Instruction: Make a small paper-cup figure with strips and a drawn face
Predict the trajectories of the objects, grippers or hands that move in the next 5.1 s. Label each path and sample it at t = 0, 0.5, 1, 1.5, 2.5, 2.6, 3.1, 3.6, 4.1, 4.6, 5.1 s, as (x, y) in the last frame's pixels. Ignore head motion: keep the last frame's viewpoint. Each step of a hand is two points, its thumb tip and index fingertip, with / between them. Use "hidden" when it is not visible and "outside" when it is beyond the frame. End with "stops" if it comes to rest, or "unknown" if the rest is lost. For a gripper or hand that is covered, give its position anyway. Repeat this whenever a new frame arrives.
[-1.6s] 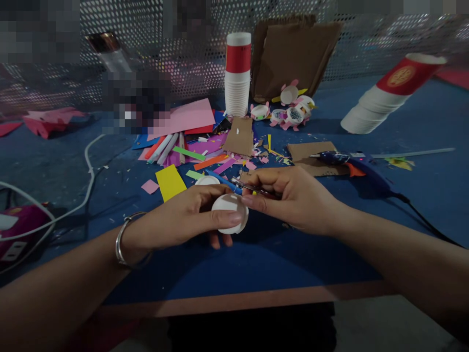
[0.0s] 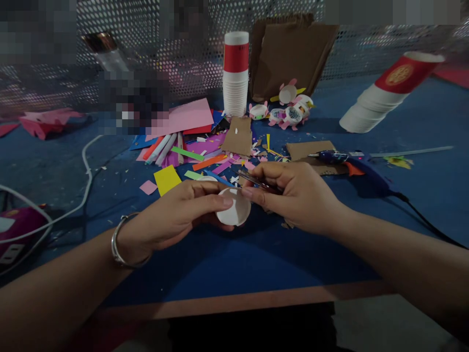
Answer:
white paper cup base with rough edge: (234, 207) (232, 212) (233, 207) (234, 208) (221, 194) (219, 192) (227, 193) (232, 197) (233, 198) (231, 198) (229, 199)
small metal snips: (257, 182) (255, 187) (258, 184) (260, 182) (255, 178) (251, 176) (244, 187) (248, 189) (247, 185) stops
left hand: (246, 203)/(241, 205) (248, 212)/(236, 214) (243, 209)/(238, 211) (257, 206)/(240, 211) (234, 181)/(230, 191) (231, 178)/(228, 186) (241, 194)/(240, 196) (245, 199)/(242, 200) (242, 196)/(240, 201) (242, 189)/(241, 192) (243, 193)/(235, 208)
right hand: (234, 194)/(250, 196) (231, 199)/(246, 200) (228, 204)/(248, 203) (231, 198)/(250, 198) (244, 183)/(256, 192) (240, 186)/(253, 193) (237, 200)/(247, 198) (237, 200)/(259, 203) (237, 198)/(263, 202) (234, 195)/(256, 198) (237, 196)/(267, 204)

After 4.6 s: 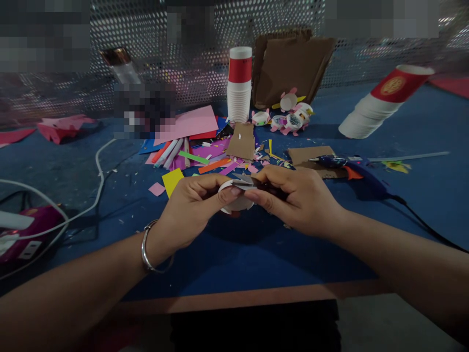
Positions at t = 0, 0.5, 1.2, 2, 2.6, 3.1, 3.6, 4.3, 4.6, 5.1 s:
white paper cup base with rough edge: (237, 198) (235, 199) (233, 202) (233, 198) (234, 195) (235, 195) (233, 184) (243, 181) (244, 194) (236, 216)
small metal snips: (251, 184) (250, 186) (250, 188) (248, 182) (250, 178) (257, 169) (256, 163) (261, 160) (260, 175) (258, 188)
left hand: (248, 190)/(247, 193) (248, 193)/(241, 207) (247, 196)/(243, 203) (252, 192)/(240, 201) (252, 188)/(239, 198) (250, 185)/(241, 195) (244, 177)/(238, 181) (249, 185)/(242, 164) (208, 172)/(206, 169) (208, 183)/(203, 187)
right hand: (240, 195)/(260, 198) (243, 196)/(271, 204) (242, 194)/(262, 205) (240, 184)/(254, 201) (241, 182)/(266, 199) (250, 166)/(268, 187) (248, 166)/(261, 184) (247, 177)/(256, 177) (245, 189)/(262, 190) (244, 197)/(255, 200)

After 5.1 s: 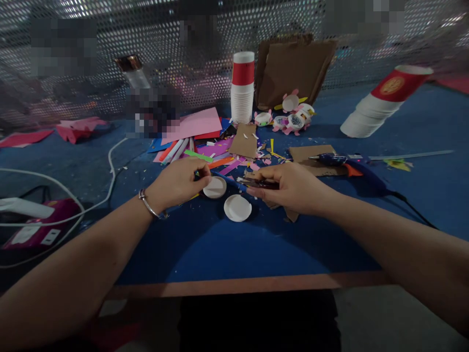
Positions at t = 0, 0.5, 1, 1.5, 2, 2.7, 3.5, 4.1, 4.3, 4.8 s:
white paper cup base with rough edge: (237, 207) (237, 207) (237, 207) (239, 194) (240, 185) (241, 181) (237, 188) (240, 191) stops
white paper cup base with neat rim: (215, 187) (233, 177) (218, 163) (217, 164) (232, 183) (234, 178) (234, 181) (234, 185) stops
small metal snips: (259, 183) (260, 170) (252, 189) (258, 198) (261, 193) (263, 171) (257, 176) (260, 176) (260, 175) (262, 171)
left hand: (211, 179)/(207, 182) (225, 171)/(218, 168) (218, 162)/(215, 150) (222, 167)/(219, 162) (235, 190)/(240, 183) (242, 198)/(245, 180) (243, 181)/(233, 191) (251, 193)/(242, 188) (248, 185)/(242, 185) (245, 185)/(233, 190)
right hand: (245, 191)/(256, 195) (239, 179)/(252, 183) (237, 200)/(250, 201) (255, 206)/(252, 206) (257, 200)/(249, 197) (250, 180)/(257, 176) (240, 187)/(240, 181) (239, 187)/(241, 181) (238, 186)/(241, 182) (246, 179)/(259, 182)

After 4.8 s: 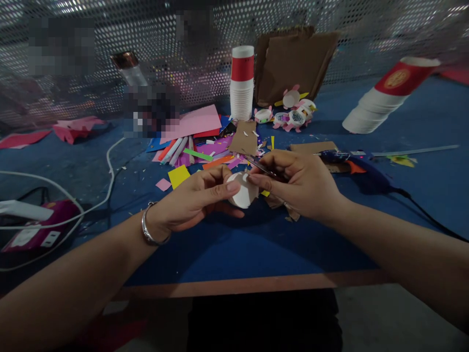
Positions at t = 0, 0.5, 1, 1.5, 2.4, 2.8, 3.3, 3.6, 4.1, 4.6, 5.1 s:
white paper cup base with rough edge: (242, 191) (231, 177) (241, 166) (227, 196) (227, 196) (227, 183) (240, 182) (235, 178) (236, 181) (240, 181) (243, 183)
white paper cup base with neat rim: (236, 184) (227, 174) (219, 162) (213, 154) (252, 171) (254, 170) (248, 178) (242, 178) stops
small metal snips: (263, 169) (263, 160) (264, 162) (259, 173) (266, 158) (267, 158) (261, 169) (259, 164) (260, 171) (264, 167) (265, 163)
left hand: (247, 184)/(233, 190) (239, 171)/(229, 178) (230, 152)/(220, 164) (212, 150)/(205, 156) (225, 184)/(221, 187) (227, 166)/(224, 170) (236, 168)/(231, 170) (227, 165)/(223, 168) (224, 170)/(225, 170) (242, 191)/(236, 172) (252, 196)/(239, 166)
right hand: (247, 177)/(260, 181) (250, 168)/(263, 177) (251, 174)/(263, 179) (244, 182)/(252, 185) (248, 167)/(262, 173) (253, 166)/(263, 171) (240, 181)/(252, 182) (243, 178)/(244, 180) (238, 185)/(244, 181) (244, 185)/(247, 178) (243, 176)/(259, 178)

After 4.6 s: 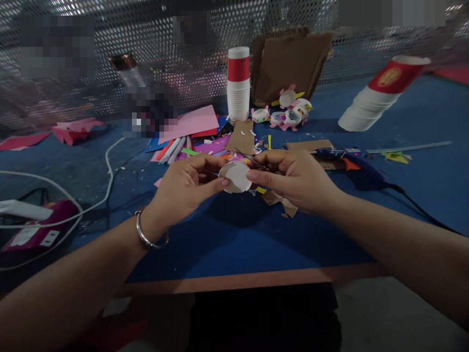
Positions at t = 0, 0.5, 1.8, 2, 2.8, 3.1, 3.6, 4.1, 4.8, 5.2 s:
white paper cup base with rough edge: (235, 177) (238, 180) (245, 182) (248, 186) (244, 181) (243, 181) (244, 181) (233, 178) (238, 181) (240, 188)
white paper cup base with neat rim: (234, 174) (235, 176) (229, 163) (235, 173) (237, 182) (235, 182) (238, 181) (231, 172) (232, 176) (233, 185)
small metal snips: (258, 163) (260, 160) (260, 159) (261, 157) (260, 160) (259, 158) (259, 158) (253, 163) (260, 165) (259, 173)
left hand: (238, 187)/(232, 169) (247, 192)/(235, 164) (229, 161)/(230, 152) (247, 182)/(237, 159) (251, 207)/(246, 165) (245, 206)/(241, 162) (250, 205)/(248, 164) (242, 185)/(238, 175) (233, 163)/(234, 171) (242, 183)/(235, 175)
right hand: (239, 181)/(243, 175) (238, 173)/(255, 175) (250, 173)/(258, 175) (243, 172)/(259, 174) (251, 172)/(256, 175) (253, 171)/(258, 172) (252, 170)/(260, 174) (245, 176)/(251, 174) (249, 174)/(254, 172) (249, 179)/(251, 178)

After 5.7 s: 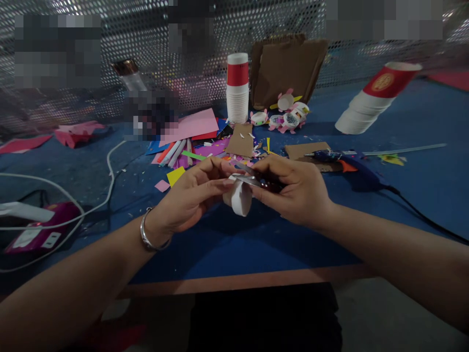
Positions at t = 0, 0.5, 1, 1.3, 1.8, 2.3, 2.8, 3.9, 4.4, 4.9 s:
white paper cup base with rough edge: (241, 197) (245, 195) (246, 192) (234, 183) (238, 186) (240, 187) (240, 184) (236, 178) (224, 164) (225, 167)
white paper cup base with neat rim: (234, 193) (237, 194) (238, 188) (229, 178) (232, 179) (233, 180) (233, 181) (232, 175) (219, 164) (220, 167)
left hand: (241, 183)/(233, 173) (245, 179)/(242, 177) (257, 196)/(243, 181) (242, 169)/(233, 172) (248, 180)/(243, 182) (248, 183)/(243, 188) (248, 194)/(247, 188) (246, 179)/(244, 174) (236, 184)/(228, 149) (230, 186)/(231, 153)
right hand: (249, 187)/(248, 187) (251, 184)/(252, 184) (247, 181)/(252, 181) (236, 187)/(248, 185) (238, 188)/(245, 186) (238, 188)/(244, 187) (235, 189)/(247, 185) (233, 188)/(241, 180) (236, 188)/(245, 187) (232, 186)/(246, 194)

